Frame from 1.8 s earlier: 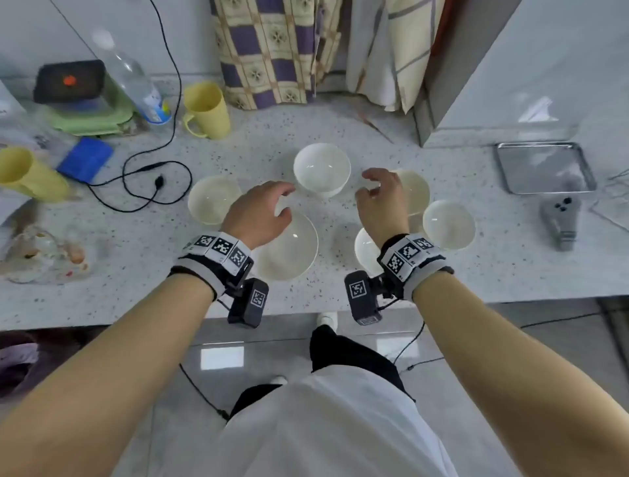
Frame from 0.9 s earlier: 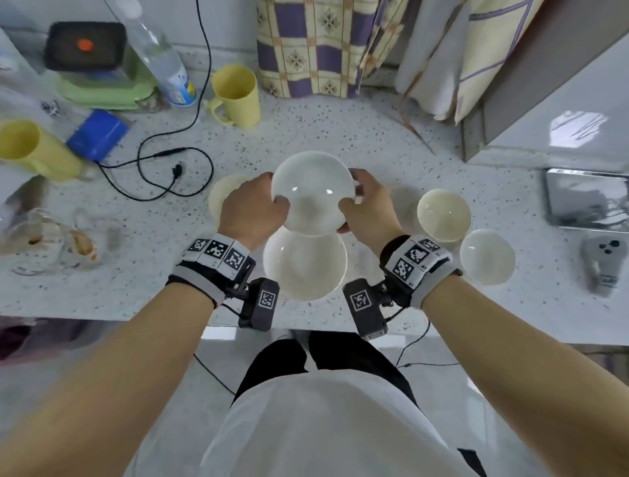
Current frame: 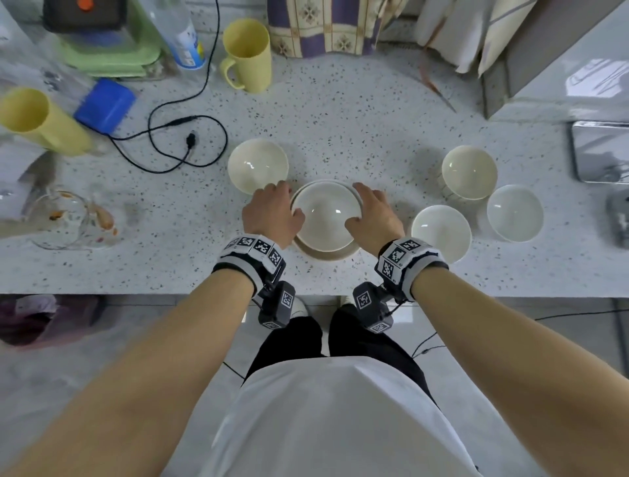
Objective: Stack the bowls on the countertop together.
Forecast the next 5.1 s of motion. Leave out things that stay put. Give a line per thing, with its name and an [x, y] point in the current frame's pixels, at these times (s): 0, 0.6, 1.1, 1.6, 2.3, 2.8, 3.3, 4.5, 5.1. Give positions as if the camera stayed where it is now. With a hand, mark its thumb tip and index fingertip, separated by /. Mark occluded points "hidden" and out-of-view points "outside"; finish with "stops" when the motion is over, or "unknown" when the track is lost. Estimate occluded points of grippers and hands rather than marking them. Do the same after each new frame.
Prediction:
medium white bowl: [326, 215] [335, 238] stops
small white bowl: [441, 233] [441, 233] [438, 222] [331, 205] [332, 234] stops
small white bowl: [515, 212] [515, 212] [515, 212] [515, 212] [515, 212] [515, 212] [511, 211] [326, 211] [331, 228]
left hand: [300, 207]/[286, 193] [420, 212]/[417, 197] [410, 217]/[403, 204] [302, 210]/[296, 191] [304, 218]/[289, 193] [440, 202]/[444, 195] [500, 224]/[484, 218] [300, 219]/[294, 199] [255, 185]/[246, 191]
right hand: [354, 219]/[357, 183] [481, 242]/[488, 234] [460, 228]/[456, 223] [363, 197]/[354, 191] [347, 206]/[362, 188] [479, 199]/[467, 192] [530, 222]/[533, 220] [354, 212]/[355, 192] [373, 176]/[366, 185]

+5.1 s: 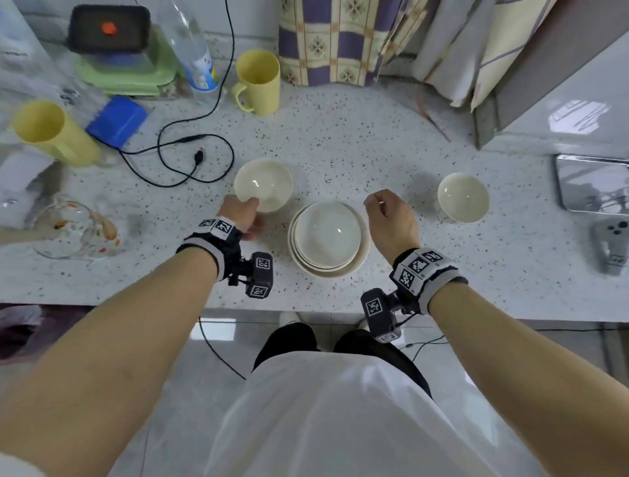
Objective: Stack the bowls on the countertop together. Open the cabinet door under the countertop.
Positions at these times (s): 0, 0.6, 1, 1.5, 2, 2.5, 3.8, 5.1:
cream striped bowl: [263, 185] [306, 143] [323, 181] [329, 233] [334, 246] stops
cream striped bowl: [463, 198] [462, 195] [425, 183] [368, 179] [338, 222] [336, 224] [336, 235] [336, 235]
left hand: [258, 203]/[248, 208] [283, 167]/[282, 157] [294, 179]/[290, 178] [301, 218]/[294, 210] [329, 266]/[303, 216] [338, 269]/[307, 214] [244, 357]/[238, 316] [207, 343]/[204, 304]
right hand: [374, 199]/[366, 207] [465, 206]/[485, 209] [435, 206]/[428, 201] [391, 189]/[382, 187] [366, 212]/[352, 198] [362, 209]/[355, 199] [346, 320]/[346, 332] [261, 383]/[262, 402]

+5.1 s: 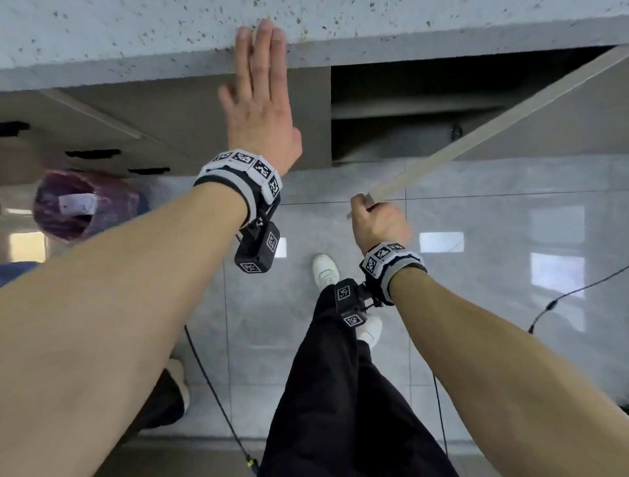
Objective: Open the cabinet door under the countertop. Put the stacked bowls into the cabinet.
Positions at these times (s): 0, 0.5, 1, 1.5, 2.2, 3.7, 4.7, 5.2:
large cream bowl: outside outside outside outside outside outside [447, 159] [423, 98]
medium white bowl: outside outside outside outside outside outside [443, 154] [424, 92]
small white bowl: outside outside outside outside outside outside [443, 149] [424, 86]
small white bowl: outside outside outside outside outside outside [444, 144] [425, 81]
cream striped bowl: outside outside outside outside outside outside [446, 138] [427, 73]
cream striped bowl: outside outside outside outside outside outside [452, 107] [437, 37]
gray-brown cabinet door: [496, 123] [541, 190] [573, 197] outside stops
left hand: [281, 126]/[270, 38] [294, 131]/[276, 35] [330, 134]/[311, 49] outside outside outside [439, 158]/[416, 104] [424, 93]/[405, 51]
right hand: [359, 195]/[360, 225] [461, 277]/[493, 250] [561, 304]/[627, 260] outside outside outside [477, 95]/[458, 107] [462, 26]/[437, 37]

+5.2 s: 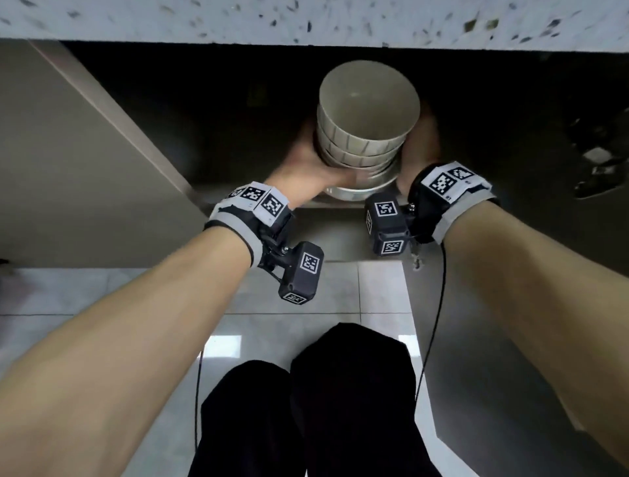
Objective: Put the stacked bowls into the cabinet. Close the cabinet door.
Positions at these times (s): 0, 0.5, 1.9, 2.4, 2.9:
large cream bowl: [362, 191] [361, 176] outside hidden hidden
medium white bowl: [361, 181] [359, 166] hidden hidden hidden
small white bowl: [361, 173] [358, 157] hidden hidden hidden
small white bowl: [361, 166] [358, 149] hidden hidden hidden
cream striped bowl: [362, 155] [359, 141] hidden hidden hidden
cream striped bowl: [369, 104] [360, 123] hidden hidden hidden
gray-brown cabinet door: [521, 334] [521, 334] outside [591, 274] [452, 63]
left hand: [359, 182]/[329, 126] [371, 164]/[322, 121] [10, 186]/outside unknown
right hand: [405, 93]/[371, 106] [411, 152]/[412, 147] unknown

